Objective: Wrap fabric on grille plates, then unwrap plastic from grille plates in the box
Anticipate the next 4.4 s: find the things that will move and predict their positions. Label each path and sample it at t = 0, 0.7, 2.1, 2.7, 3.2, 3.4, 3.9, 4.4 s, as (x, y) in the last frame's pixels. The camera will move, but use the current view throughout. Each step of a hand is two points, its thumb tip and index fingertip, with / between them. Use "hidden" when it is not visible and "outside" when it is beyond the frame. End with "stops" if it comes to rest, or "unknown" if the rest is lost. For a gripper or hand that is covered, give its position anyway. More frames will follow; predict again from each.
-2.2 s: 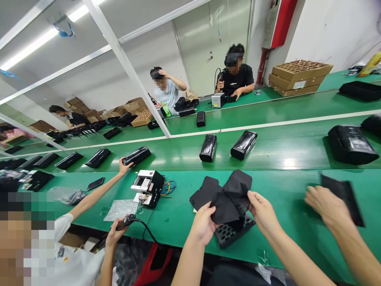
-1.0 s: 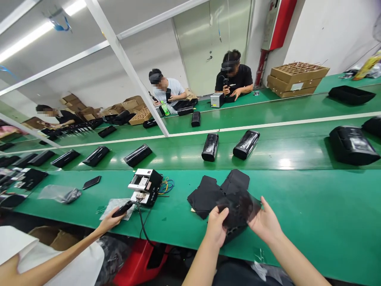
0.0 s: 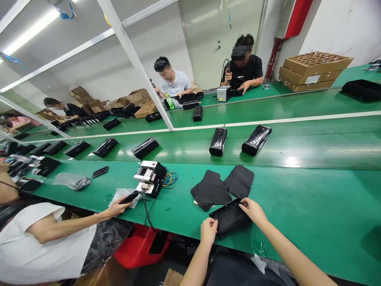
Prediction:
black mesh fabric sheet: (231, 216) (236, 213) (295, 198) (296, 193) (306, 197) stops
black mesh fabric sheet: hidden hidden hidden hidden hidden hidden (252, 188) (280, 186)
black fabric pieces: (212, 191) (212, 191) (212, 191) (216, 191) (227, 193) (248, 204) (233, 201) (208, 192)
black grille plate: (231, 218) (236, 211) (295, 198) (296, 192) (304, 196) stops
left hand: (219, 221)/(216, 227) (217, 213)/(210, 205) (202, 197)/(196, 192) (202, 191)/(202, 190) (223, 191)/(219, 191) (241, 203)/(233, 201) (223, 195)/(219, 193) (205, 193)/(200, 188)
right hand: (241, 206)/(242, 205) (249, 205)/(259, 212) (303, 217)/(311, 217) (294, 205)/(304, 206) (278, 202)/(281, 201) (241, 210)/(248, 211) (265, 193)/(264, 200) (294, 187)/(285, 184)

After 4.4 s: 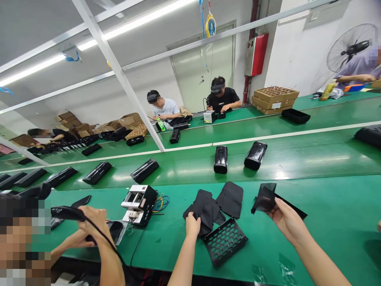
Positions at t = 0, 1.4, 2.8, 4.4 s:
black mesh fabric sheet: (264, 199) (235, 218) (240, 229) (263, 186)
black grille plate: (226, 241) (226, 241) (221, 246) (217, 217)
left hand: (199, 215)/(194, 210) (214, 222)/(217, 215) (210, 249)/(206, 243) (201, 219)/(199, 214)
right hand: (275, 199)/(268, 197) (256, 206)/(246, 200) (225, 233)/(226, 237) (270, 188)/(267, 188)

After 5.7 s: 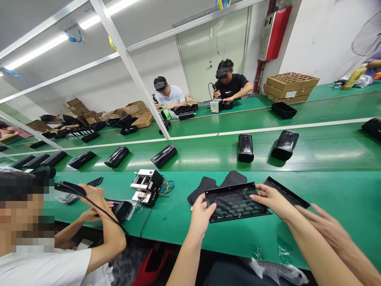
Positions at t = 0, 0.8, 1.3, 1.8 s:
black mesh fabric sheet: (235, 203) (243, 201) (245, 202) (247, 206)
black grille plate: (235, 203) (243, 201) (245, 202) (247, 205)
left hand: (218, 204)/(211, 195) (221, 210)/(210, 185) (217, 194)/(217, 189) (219, 200)/(212, 185)
right hand: (250, 195)/(251, 190) (262, 188)/(254, 180) (265, 187)/(257, 181) (271, 190)/(263, 183)

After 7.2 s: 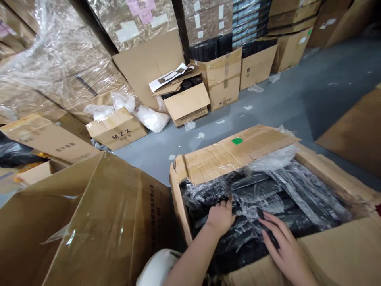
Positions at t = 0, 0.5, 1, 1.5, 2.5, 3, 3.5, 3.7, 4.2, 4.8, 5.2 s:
black grille plate: (243, 213) (228, 206) (226, 197) (229, 196) (234, 204) (284, 193) stops
clear plastic bag: (244, 214) (227, 199) (228, 196) (227, 197) (192, 204) (191, 224) (213, 232) (207, 223) (194, 199) (197, 210) (198, 216)
black grille plate: hidden hidden hidden hidden hidden hidden hidden hidden (217, 227) (220, 217) (224, 208)
clear plastic bag: hidden hidden hidden hidden hidden hidden hidden hidden (214, 217) (220, 206) (224, 206)
left hand: (237, 218)/(231, 201) (212, 201)/(215, 195) (206, 201)/(194, 186) (197, 196)/(200, 198) (166, 186)/(173, 184) (188, 217)/(189, 225) (221, 223)/(223, 220) (211, 221)/(215, 214) (193, 204)/(193, 189) (191, 213)/(197, 189) (200, 200)/(193, 192)
right hand: (265, 234)/(259, 221) (238, 218)/(239, 196) (240, 194)/(241, 187) (251, 193)/(253, 188) (241, 203)/(237, 200) (295, 192)/(295, 192) unknown

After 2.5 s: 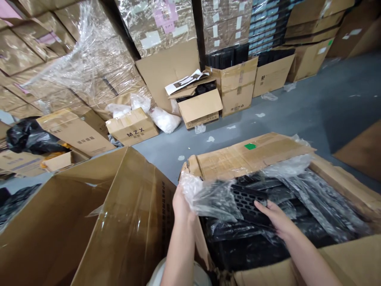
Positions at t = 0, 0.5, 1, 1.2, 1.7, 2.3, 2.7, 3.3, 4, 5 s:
black grille plate: (248, 204) (297, 198) stops
clear plastic bag: (210, 198) (206, 217) (224, 229) (219, 219) (208, 196) (213, 204) (213, 210) (216, 222) (209, 210) (199, 200)
black grille plate: hidden hidden hidden hidden (231, 222) (237, 210) (239, 205) (237, 199) (235, 194) (244, 202)
clear plastic bag: hidden hidden hidden hidden (228, 214) (235, 203) (238, 204) (238, 199) (236, 197) (220, 199)
left hand: (187, 179)/(192, 179) (203, 210)/(204, 218) (232, 222)/(234, 219) (223, 218)/(227, 213) (207, 200)/(208, 186) (207, 206)/(215, 185) (216, 196)/(208, 189) (207, 205)/(211, 206) (205, 191)/(205, 192) (193, 178)/(194, 185)
right hand: (255, 204)/(250, 201) (311, 198)/(310, 198) unknown

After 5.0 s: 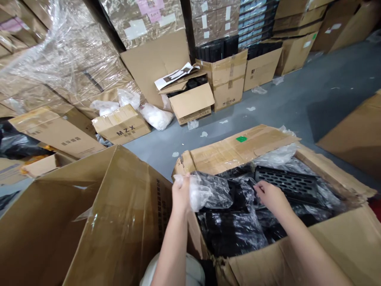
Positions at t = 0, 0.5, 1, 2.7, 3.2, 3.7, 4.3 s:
clear plastic bag: (193, 195) (190, 187) (237, 203) hidden hidden hidden hidden
black grille plate: (236, 193) (228, 194) (213, 197) hidden hidden hidden hidden
clear plastic bag: (213, 192) (203, 195) (259, 204) hidden hidden hidden hidden
left hand: (186, 174)/(187, 181) (188, 176)/(188, 175) (226, 196)/(228, 198) (232, 144)/(233, 142) unknown
right hand: (255, 188)/(255, 193) (227, 209)/(222, 193) unknown

